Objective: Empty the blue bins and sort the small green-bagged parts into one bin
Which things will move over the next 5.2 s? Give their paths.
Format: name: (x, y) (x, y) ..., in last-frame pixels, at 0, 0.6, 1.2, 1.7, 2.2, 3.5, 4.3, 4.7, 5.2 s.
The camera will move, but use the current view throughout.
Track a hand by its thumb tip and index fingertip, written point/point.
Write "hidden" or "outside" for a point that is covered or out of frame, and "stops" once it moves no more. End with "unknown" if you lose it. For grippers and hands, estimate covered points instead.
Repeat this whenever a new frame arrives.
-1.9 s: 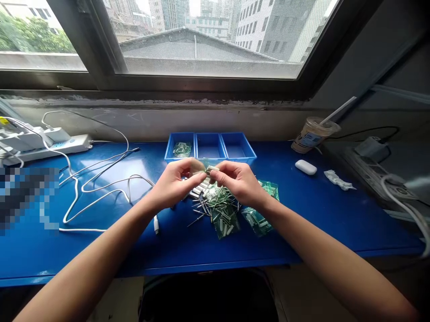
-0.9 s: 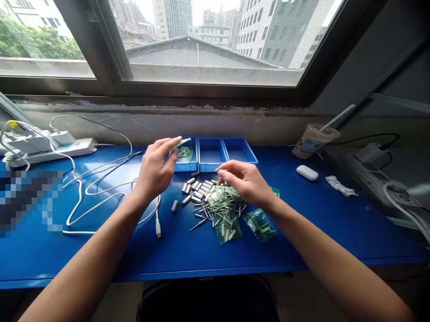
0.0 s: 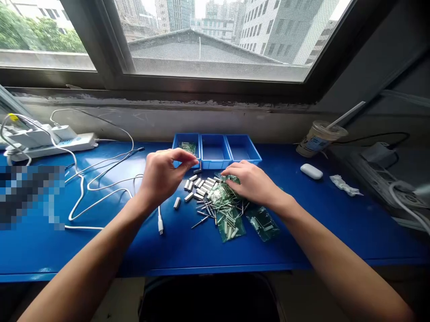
small green bag of metal parts: (230, 180) (219, 172) (213, 172) (214, 173) (214, 173) (214, 172) (211, 170) (211, 170) (215, 170)
left hand: (198, 159)/(195, 164) (220, 188)/(216, 182) (222, 182)/(214, 182) (222, 183)/(212, 185) (218, 182)/(213, 182) (216, 175)/(210, 181) (217, 177)/(213, 174) (217, 177)/(212, 178) (214, 174)/(207, 181)
right hand: (229, 180)/(220, 176) (221, 170)/(219, 166) (213, 183)/(217, 181) (214, 182)/(219, 182) (216, 183)/(219, 181) (210, 188)/(213, 180) (212, 183)/(217, 179) (215, 178)/(216, 176) (215, 179)/(217, 174)

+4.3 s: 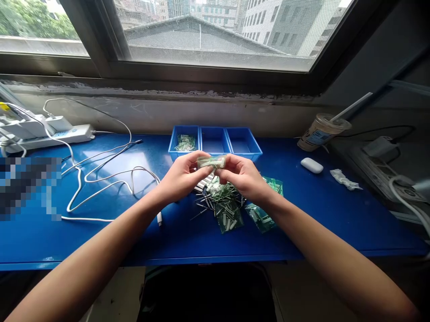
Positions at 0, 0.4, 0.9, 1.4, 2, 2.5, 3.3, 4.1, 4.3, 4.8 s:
small green bag of metal parts: (211, 162) (210, 162) (214, 162) (207, 159) (206, 158) (209, 165) (208, 165) (204, 169) stops
left hand: (217, 168)/(213, 166) (217, 168)/(211, 170) (214, 165)/(206, 173) (215, 163)/(209, 172) (216, 167)/(209, 174) (210, 174)/(209, 183) (216, 172)/(213, 168) (215, 184)/(206, 171) (210, 183)/(204, 172) (210, 180)/(204, 169)
right hand: (211, 174)/(216, 171) (214, 170)/(215, 167) (215, 170)/(217, 165) (211, 172)/(213, 165) (209, 174)/(214, 173) (210, 176)/(215, 174) (207, 179)/(211, 177) (207, 183)/(210, 181) (207, 183)/(210, 181) (207, 180)/(209, 184)

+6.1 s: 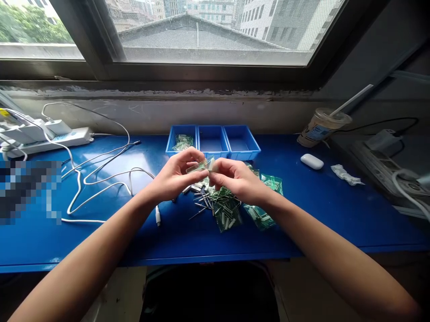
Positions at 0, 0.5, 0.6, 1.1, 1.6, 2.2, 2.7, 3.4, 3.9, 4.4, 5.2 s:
small green bag of metal parts: (202, 167) (199, 174) (199, 173) (198, 173) (203, 163) (205, 163) (184, 144) stops
left hand: (212, 174)/(203, 166) (213, 180)/(197, 176) (213, 181)/(197, 175) (211, 177)/(198, 172) (208, 170)/(204, 170) (210, 171)/(206, 169) (185, 156)/(184, 142) (189, 161)/(189, 148) (189, 161)/(188, 149) (189, 158)/(190, 148) (199, 170)/(201, 166)
right hand: (205, 179)/(211, 180) (202, 186)/(204, 188) (202, 184)/(204, 186) (203, 181)/(206, 183) (205, 175)/(208, 175) (210, 168)/(215, 168) (223, 154)/(223, 155) (203, 290)/(202, 290) (203, 279)/(202, 279) (214, 297)/(203, 292) (201, 182)/(204, 176)

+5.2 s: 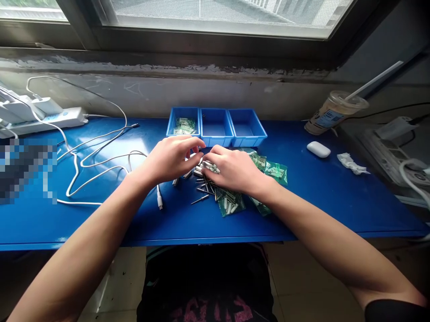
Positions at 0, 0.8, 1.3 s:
left hand: (201, 154)/(204, 151) (201, 162)/(202, 163) (202, 162)/(204, 165)

